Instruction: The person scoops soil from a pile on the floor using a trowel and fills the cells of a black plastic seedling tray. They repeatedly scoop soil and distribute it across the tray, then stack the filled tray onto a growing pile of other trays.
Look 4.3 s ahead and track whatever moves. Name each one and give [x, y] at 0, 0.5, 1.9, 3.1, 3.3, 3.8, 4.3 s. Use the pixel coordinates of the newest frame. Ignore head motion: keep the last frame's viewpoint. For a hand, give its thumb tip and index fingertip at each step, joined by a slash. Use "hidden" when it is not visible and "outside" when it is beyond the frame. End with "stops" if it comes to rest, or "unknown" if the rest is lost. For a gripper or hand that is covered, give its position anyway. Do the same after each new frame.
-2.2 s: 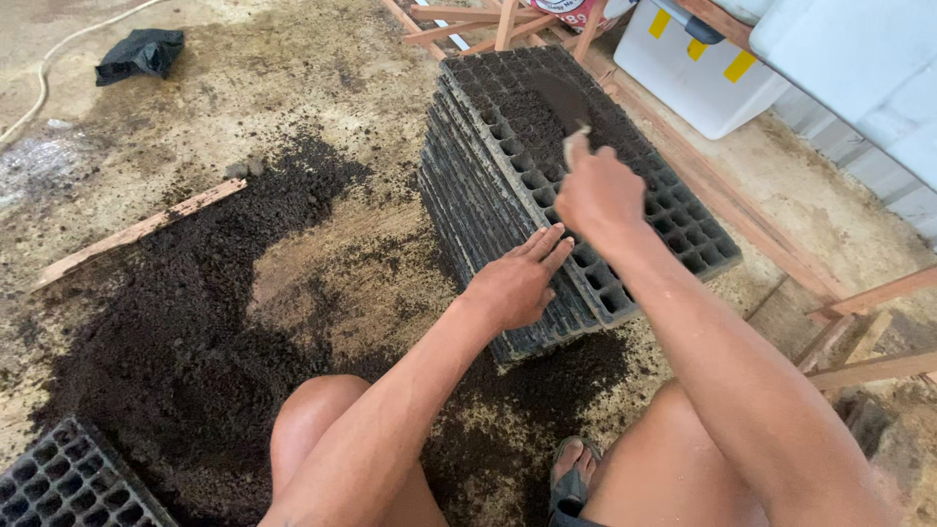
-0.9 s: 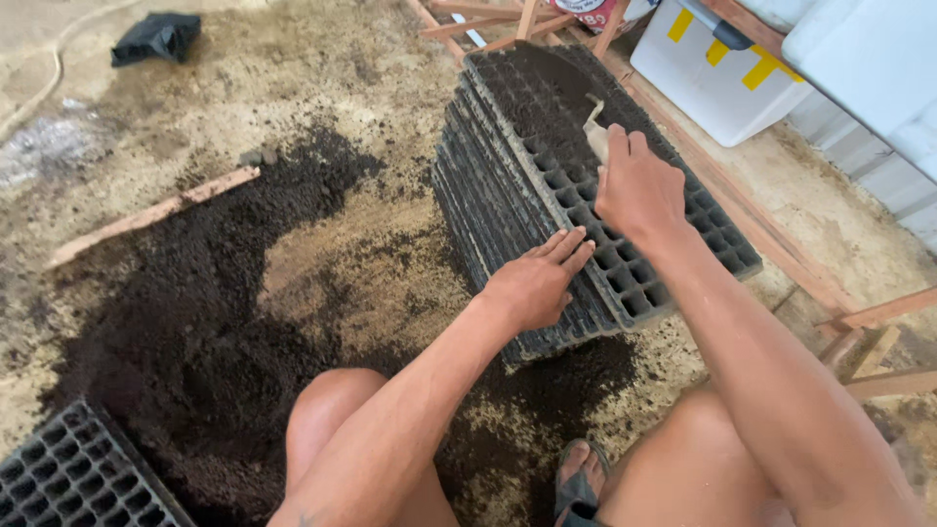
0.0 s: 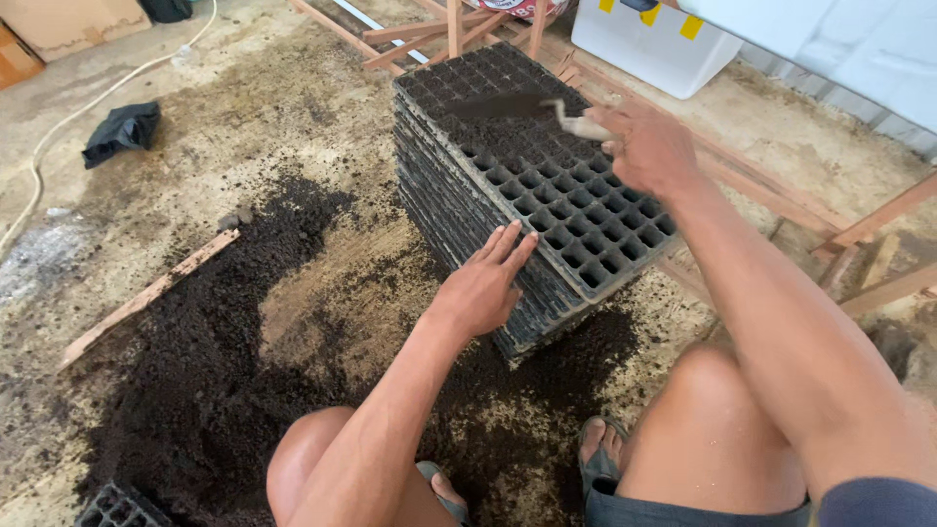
metal trowel with pale handle: [539, 111] [544, 128] [513, 131] [517, 166] [606, 117] [515, 164] [436, 170]
left hand: [517, 296]/[534, 235] [527, 290]/[536, 232] [518, 294]/[534, 240] [524, 284]/[535, 232] [526, 292]/[533, 235] [521, 289]/[530, 234] [408, 294]/[423, 289]
right hand: [600, 145]/[585, 113] [557, 190]/[574, 155] [578, 158]/[564, 129] [571, 245]/[566, 203] [615, 214]/[625, 172] [533, 249]/[543, 200] [497, 246]/[487, 202]

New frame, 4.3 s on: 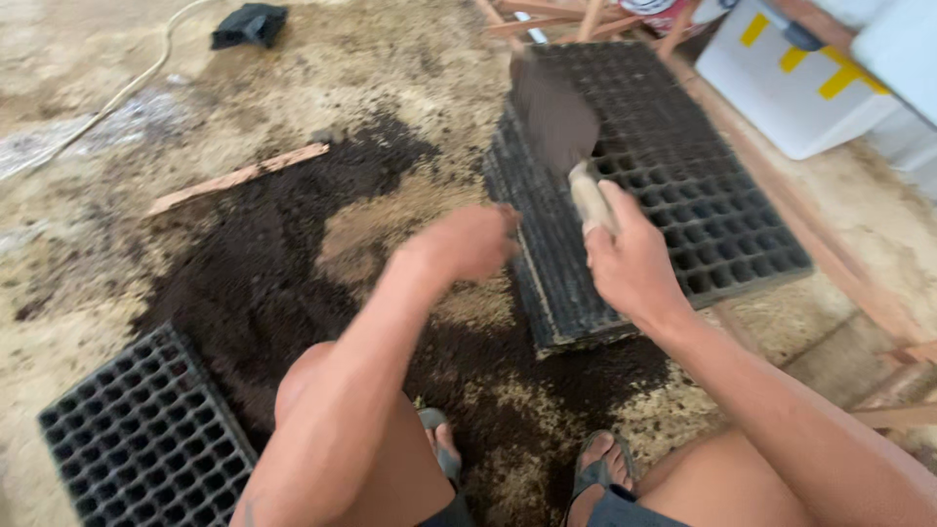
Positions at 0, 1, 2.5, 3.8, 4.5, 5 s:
metal trowel with pale handle: [565, 141] [409, 309] [313, 303] [795, 213] [798, 231] [877, 215]
left hand: [489, 250]/[501, 252] [174, 303]/[170, 264] [199, 283]/[199, 269] [604, 282]/[630, 242] [610, 281]/[639, 249] [611, 281]/[638, 248]
right hand: [600, 231]/[599, 188] [426, 334]/[436, 349] [355, 331]/[362, 328] [836, 272]/[833, 281] [820, 303]/[839, 290] [879, 305]/[900, 292]

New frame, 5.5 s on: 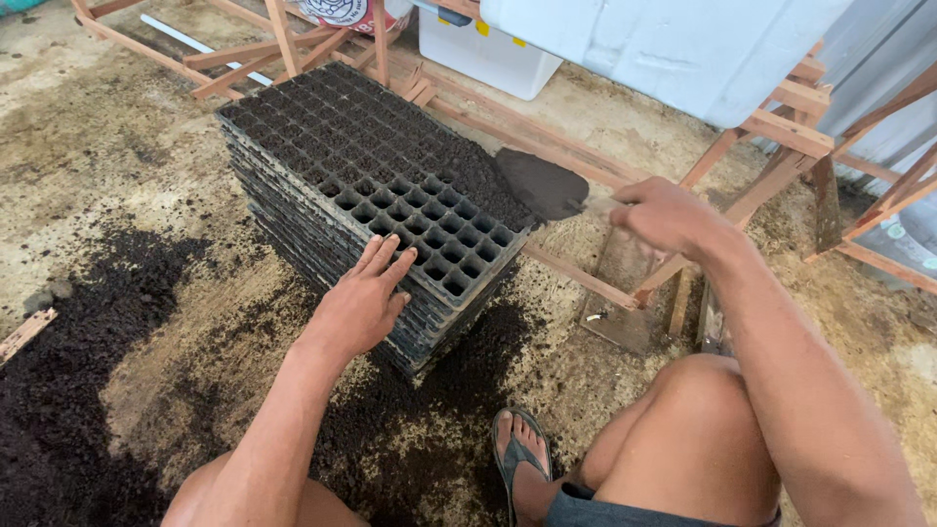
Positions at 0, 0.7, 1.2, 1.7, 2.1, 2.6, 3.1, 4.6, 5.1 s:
metal trowel with pale handle: [559, 192] [575, 200] [580, 174] [512, 204] [533, 138] [492, 171] [544, 182] [522, 185] [507, 162]
left hand: [405, 294]/[414, 253] [407, 293]/[415, 253] [407, 295]/[413, 252] [406, 298]/[413, 253] [406, 297]/[413, 252] [406, 298]/[413, 253] [407, 296]/[415, 252] [408, 306]/[415, 262] [409, 320]/[411, 269]
right hand: [614, 219]/[609, 225] [603, 236]/[608, 227] [595, 236]/[607, 229] [549, 250]/[559, 246] [563, 196]/[566, 168] [535, 221]/[536, 193] [564, 225]/[568, 213] [537, 228]/[534, 209] [531, 224]/[530, 203]

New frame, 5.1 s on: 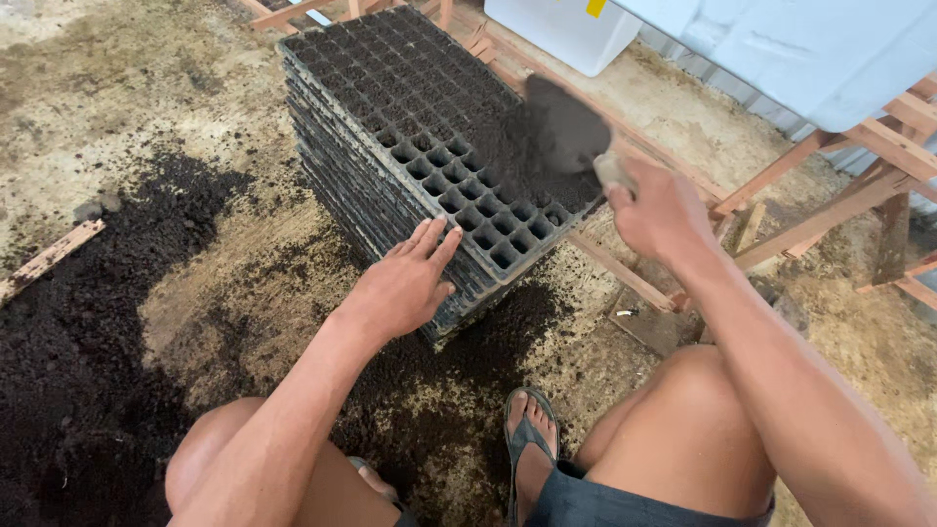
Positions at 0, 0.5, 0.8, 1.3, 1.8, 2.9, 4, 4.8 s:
metal trowel with pale handle: [578, 136] [524, 143] [591, 129] [518, 163] [527, 97] [517, 168] [511, 119] [586, 130]
left hand: [449, 287]/[458, 235] [406, 314]/[404, 274] [401, 310]/[400, 272] [396, 307]/[398, 270] [390, 312]/[389, 276] [400, 306]/[397, 275] [388, 307]/[389, 272] [378, 312]/[379, 273]
right hand: [594, 206]/[593, 184] [562, 201]/[557, 173] [587, 203]/[590, 183] [559, 225]/[560, 210] [552, 158]/[568, 135] [545, 223]/[533, 207] [514, 199]/[513, 169] [603, 177]/[597, 154]

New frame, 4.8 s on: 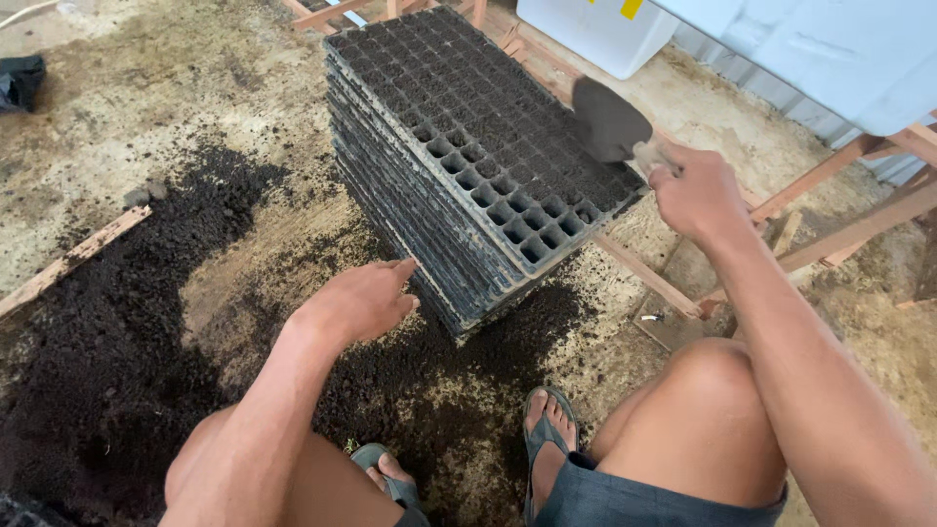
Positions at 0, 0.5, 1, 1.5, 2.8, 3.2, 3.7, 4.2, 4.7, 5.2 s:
metal trowel with pale handle: [619, 130] [532, 149] [554, 136] [596, 126] [548, 126] [561, 120] [515, 123] [626, 132] [591, 172] [643, 188]
left hand: [408, 301]/[409, 264] [413, 301]/[411, 268] [405, 301]/[404, 269] [407, 299]/[402, 270] [391, 306]/[390, 273] [393, 304]/[391, 270] [378, 310]/[375, 279] [379, 306]/[376, 264] [380, 314]/[375, 274] [371, 320]/[369, 287]
right hand: [635, 177]/[629, 154] [593, 190]/[590, 171] [581, 181]/[577, 158] [610, 186]/[596, 157] [568, 168]/[567, 142] [591, 170]/[587, 142] [555, 164]/[549, 138] [643, 154]/[661, 146] [657, 224]/[646, 184] [695, 258]/[690, 205]

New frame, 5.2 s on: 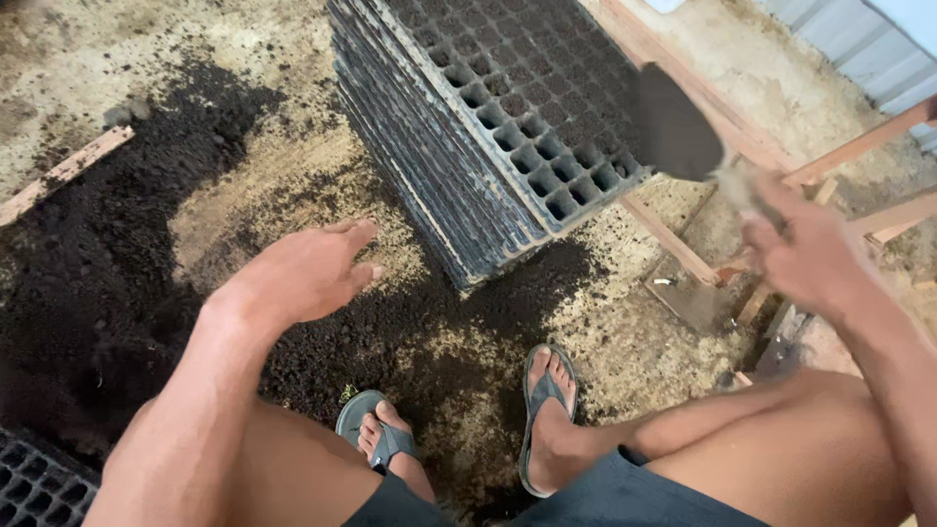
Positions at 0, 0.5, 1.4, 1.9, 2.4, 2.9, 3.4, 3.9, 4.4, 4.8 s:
metal trowel with pale handle: [690, 138] [640, 130] [678, 109] [624, 134] [643, 123] [486, 90] [311, 246] [371, 287] [252, 356] [190, 316]
left hand: [372, 269]/[371, 232] [376, 271]/[380, 228] [399, 269]/[405, 221] [396, 268]/[399, 221] [386, 270]/[377, 233] [342, 275]/[339, 230] [186, 319]/[175, 269] outside outside outside
right hand: [739, 224]/[740, 162] [684, 217]/[685, 161] [699, 195]/[677, 165] [660, 235]/[642, 172] [648, 205]/[638, 169] [549, 222]/[551, 154] [358, 303]/[371, 276] [397, 327]/[413, 326] [272, 390]/[289, 385] [251, 345]/[252, 327]

